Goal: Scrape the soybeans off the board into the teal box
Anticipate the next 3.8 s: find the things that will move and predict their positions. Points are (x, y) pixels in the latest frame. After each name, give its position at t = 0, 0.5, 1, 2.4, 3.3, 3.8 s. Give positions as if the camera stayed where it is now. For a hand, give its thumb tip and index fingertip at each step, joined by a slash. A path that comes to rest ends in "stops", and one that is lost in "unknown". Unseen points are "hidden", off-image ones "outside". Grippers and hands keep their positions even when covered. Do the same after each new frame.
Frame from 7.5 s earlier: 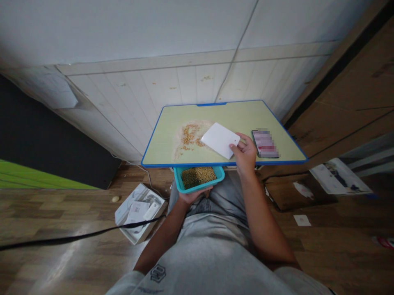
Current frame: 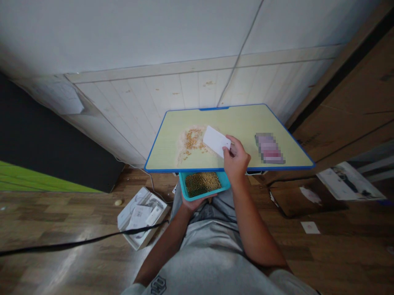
white plastic scraper card: (217, 142) (211, 143) (211, 144) (208, 147) (205, 149) (202, 153)
right hand: (223, 148)/(223, 137) (217, 150)/(215, 139) (218, 151)/(215, 140) (216, 152)/(214, 142) (213, 153)/(211, 144) (211, 155)/(208, 146)

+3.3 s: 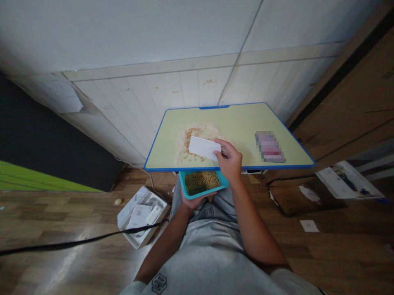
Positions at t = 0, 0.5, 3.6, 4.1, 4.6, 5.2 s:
white plastic scraper card: (205, 148) (202, 152) (211, 143) (205, 147) (199, 152) (200, 155)

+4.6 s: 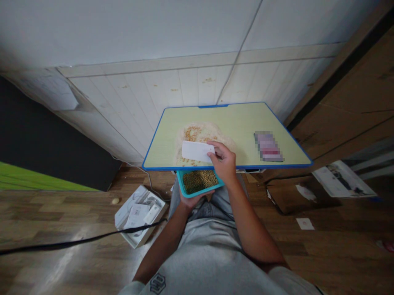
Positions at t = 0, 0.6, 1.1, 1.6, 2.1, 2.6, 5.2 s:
white plastic scraper card: (198, 152) (199, 154) (199, 154) (195, 154) (192, 155) (191, 156) (190, 157)
teal plastic box: (199, 180) (196, 180) (195, 180) (192, 180) (191, 180) (191, 179) hidden
left hand: (198, 180)/(190, 169) (186, 174)/(197, 167) (196, 177)/(197, 174) (187, 174)/(197, 169) (180, 173)/(194, 165) (180, 172)/(195, 164) unknown
right hand: (207, 154)/(204, 144) (208, 155)/(205, 145) (207, 155)/(205, 145) (204, 155)/(200, 146) (201, 155)/(198, 147) (199, 156)/(196, 148) (198, 157)/(195, 149)

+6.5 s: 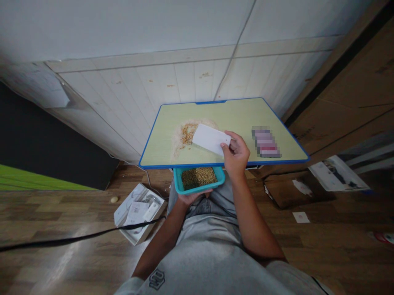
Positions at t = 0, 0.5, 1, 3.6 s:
white plastic scraper card: (211, 139) (215, 138) (217, 138) (212, 130)
right hand: (219, 144)/(221, 134) (223, 143)/(226, 133) (225, 142)/(228, 133) (220, 134)/(215, 121)

